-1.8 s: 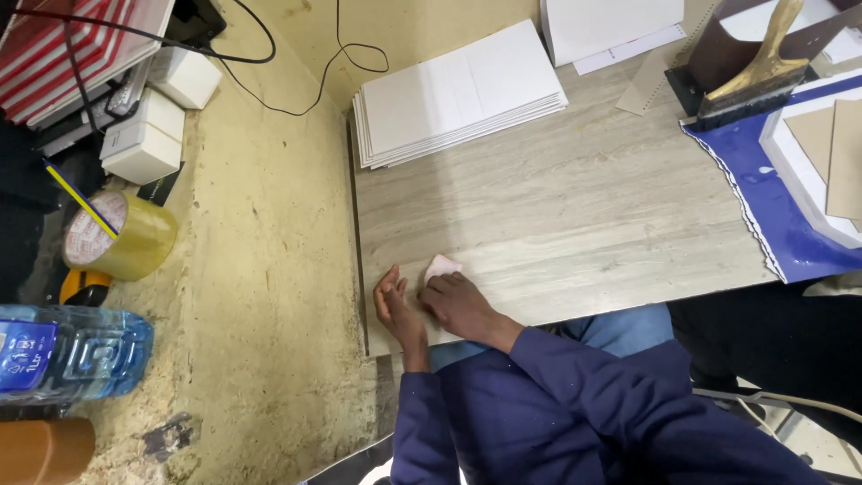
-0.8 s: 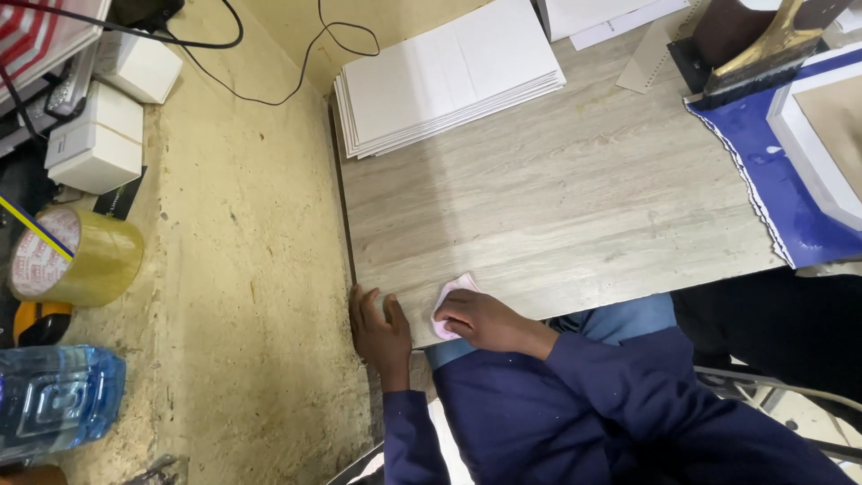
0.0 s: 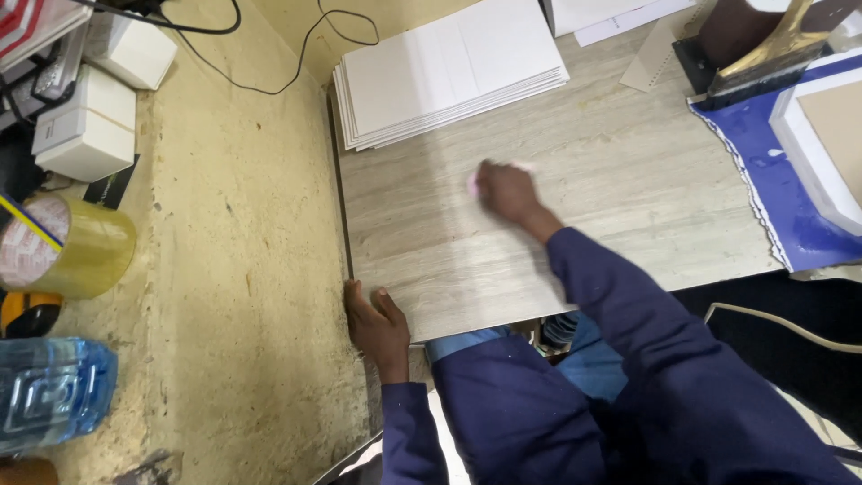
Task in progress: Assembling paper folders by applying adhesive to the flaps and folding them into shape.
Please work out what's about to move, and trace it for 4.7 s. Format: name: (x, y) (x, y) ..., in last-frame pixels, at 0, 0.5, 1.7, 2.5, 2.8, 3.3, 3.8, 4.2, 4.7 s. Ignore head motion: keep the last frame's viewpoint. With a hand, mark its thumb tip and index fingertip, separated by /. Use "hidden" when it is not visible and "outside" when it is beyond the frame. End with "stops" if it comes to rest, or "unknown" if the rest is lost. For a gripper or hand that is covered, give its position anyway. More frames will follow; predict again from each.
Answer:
pink and white sock: (485, 179) (441, 308) (649, 198) (642, 189) (644, 187) (462, 205) (447, 185) (661, 155) (541, 228)
left hand: (379, 290)/(358, 282) (364, 293)/(358, 282) (373, 295)/(378, 286) (380, 290)/(381, 287) (383, 289)/(383, 286) (378, 289)/(375, 284) (377, 298)/(364, 286) (381, 296)/(367, 286) (382, 293)/(374, 287)
right hand: (483, 188)/(486, 183) (422, 337)/(431, 336) (657, 198)/(656, 208) (653, 187)/(648, 200) (652, 183)/(651, 194) (468, 210)/(467, 197) (429, 192)/(429, 190) (662, 153)/(680, 151) (524, 242)/(530, 248)

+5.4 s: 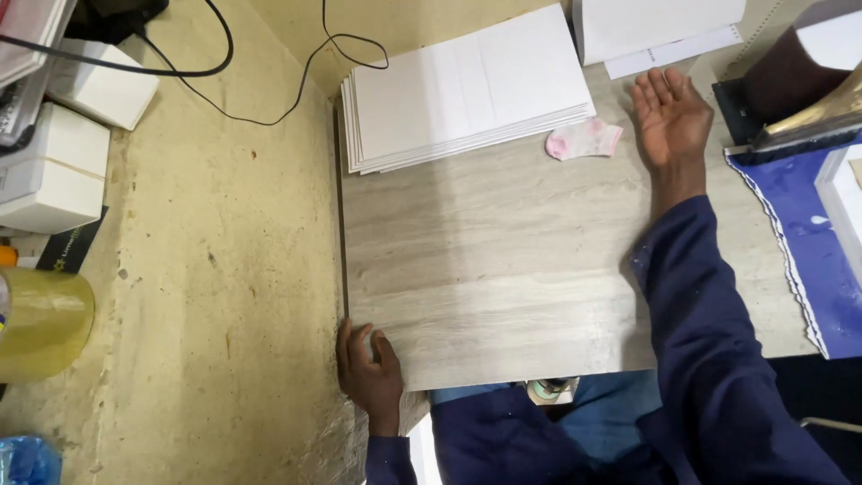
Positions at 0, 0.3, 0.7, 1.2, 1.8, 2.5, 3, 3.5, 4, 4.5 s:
white paper folder cover with cardboard panels: (657, 24) (657, 24) (657, 24) (657, 24) (657, 24) (657, 24) (637, 34) (670, 65) (502, 346) (502, 353)
left hand: (375, 338)/(371, 331) (376, 336)/(374, 329) (376, 336)/(372, 328) (376, 339)/(374, 330) (374, 343)/(372, 336) (373, 343)/(369, 335) (378, 344)/(375, 335) (384, 350)/(378, 340) (458, 421)/(447, 380) (472, 399)/(437, 363)
right hand: (684, 81)/(664, 75) (690, 45)/(657, 61) (708, 35)/(682, 54) (717, 41)/(733, 23) (732, 42)/(740, 23) (748, 11)/(742, 11) (672, 10)/(669, 8) (749, 15)/(737, 9) (571, 343)/(556, 306) (553, 445)/(567, 366)

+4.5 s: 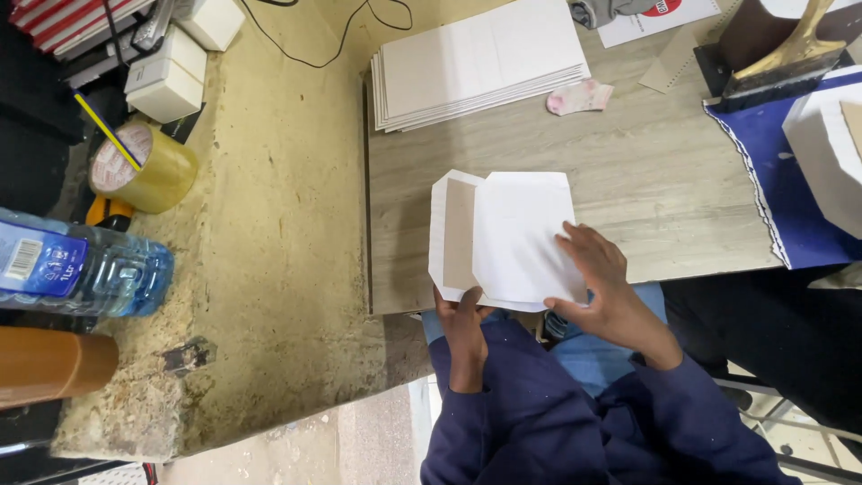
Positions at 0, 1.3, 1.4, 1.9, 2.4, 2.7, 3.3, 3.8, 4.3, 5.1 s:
white paper folder cover with cardboard panels: (504, 240) (522, 241) (525, 240) (535, 236) (528, 234) (530, 236) (532, 250) (531, 246) (527, 247) (518, 239)
left hand: (478, 286)/(448, 262) (510, 295)/(479, 260) (508, 284)/(482, 255) (499, 276)/(488, 250) (502, 271)/(490, 249) (508, 272)/(506, 264) (440, 308)/(427, 289) (394, 223)/(400, 215) (419, 222)/(415, 206) (422, 212)/(427, 195)
right hand: (545, 306)/(558, 241) (561, 287)/(541, 269) (559, 288)/(537, 269) (556, 280)/(540, 261) (552, 279)/(549, 258) (555, 275)/(555, 256) (701, 242)/(686, 219) (625, 163)/(629, 170) (602, 178)/(602, 166) (509, 205)/(515, 171)

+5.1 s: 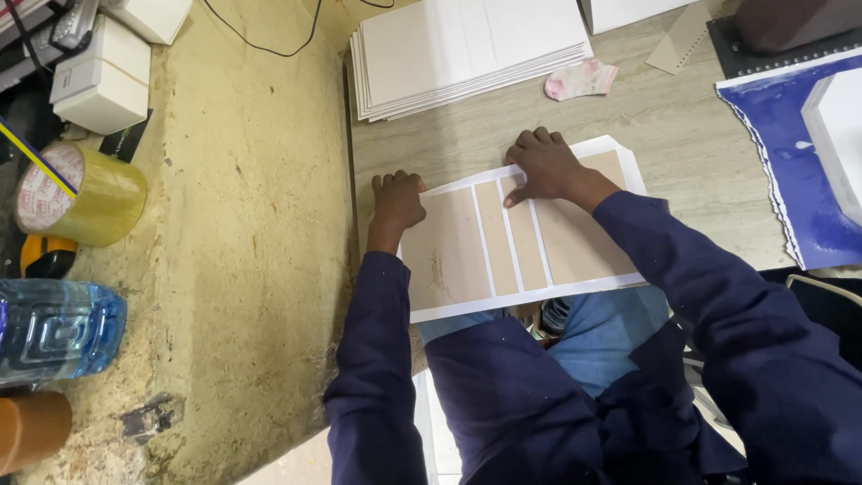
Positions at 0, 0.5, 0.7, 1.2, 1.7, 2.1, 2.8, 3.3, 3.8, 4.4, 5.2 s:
left hand: (413, 209)/(418, 191) (490, 186)/(488, 186) (489, 186)/(487, 188) (508, 199)/(498, 190) (507, 205)/(512, 180) (510, 204)/(514, 185) (506, 207)/(503, 186) (486, 204)/(478, 177) (476, 207)/(470, 194) (456, 212)/(455, 188) (452, 212)/(458, 202)
right hand: (505, 204)/(512, 166) (504, 201)/(514, 172) (507, 201)/(519, 176) (510, 201)/(520, 189) (519, 195)/(520, 188) (520, 192)/(521, 180) (516, 193)/(520, 163) (508, 196)/(530, 179) (505, 191)/(533, 165) (536, 187)/(548, 153) (551, 177)/(592, 144)

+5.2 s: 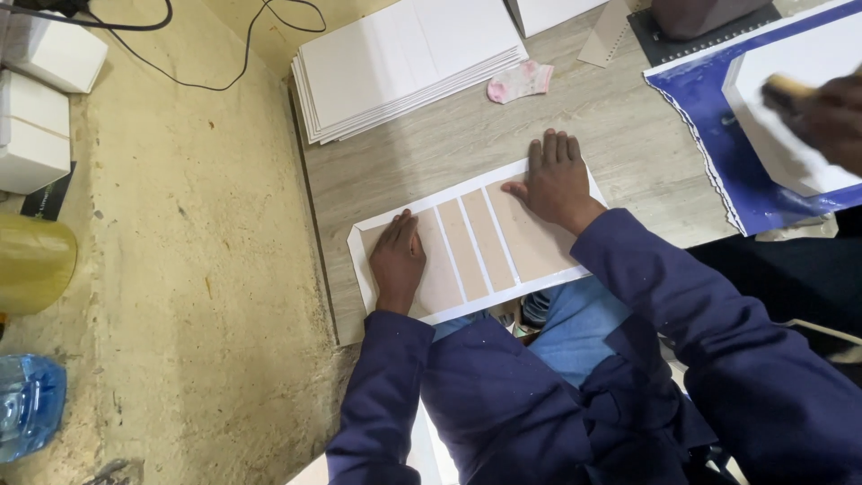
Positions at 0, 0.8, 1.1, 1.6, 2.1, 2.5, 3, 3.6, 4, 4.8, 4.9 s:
pink and white sock: (519, 82) (494, 89) (476, 177) (480, 199) (440, 216) (423, 190) (427, 197) (522, 73) (471, 91) stops
white paper folder cover with cardboard panels: (478, 238) (478, 242) (484, 249) (485, 246) (485, 251) (481, 249) (484, 250) (490, 252) (486, 308) (511, 336) (509, 335)
left hand: (411, 230)/(415, 219) (408, 228)/(400, 205) (408, 229)/(406, 210) (407, 226)/(406, 210) (408, 229)/(397, 209) (406, 227)/(404, 219) (408, 232)/(410, 240) (458, 310)/(470, 331) (419, 338)/(405, 331) (471, 345)/(406, 321) (470, 360)/(413, 332)
right hand: (502, 183)/(537, 147) (508, 104)/(500, 95) (489, 184)/(489, 180) (490, 207)/(495, 201) (457, 220)/(451, 219) (434, 193)/(434, 194) (435, 203)/(440, 202) (562, 93)/(555, 80) (491, 233)/(497, 224) (453, 310)/(465, 294) (455, 278)/(494, 289)

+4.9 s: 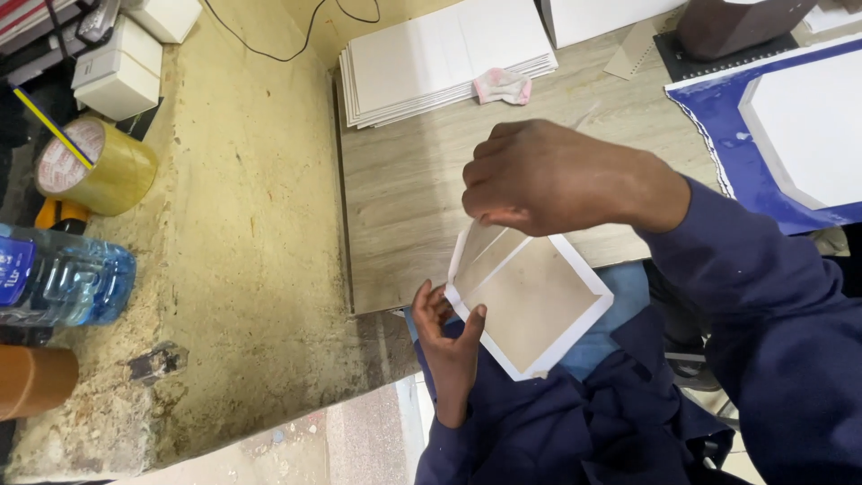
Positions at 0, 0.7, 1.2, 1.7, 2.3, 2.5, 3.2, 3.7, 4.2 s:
white paper folder cover with cardboard panels: (519, 269) (551, 210) (486, 207) (486, 209) (486, 213) (487, 208) (491, 210) (490, 207) (486, 204)
left hand: (479, 307)/(428, 282) (454, 284)/(449, 291) (393, 195)/(388, 187) (410, 191)/(414, 178) (459, 180)/(459, 180) (462, 188)/(463, 180) (476, 184)/(483, 171) (454, 187)/(435, 168) (439, 186)/(437, 180)
right hand: (477, 201)/(511, 211) (625, 99)/(627, 81) (550, 142)/(548, 132) (475, 180)/(482, 151) (473, 182)/(487, 167) (479, 177)/(487, 174) (486, 171)/(490, 157) (485, 175)/(493, 169) (487, 163)/(503, 151)

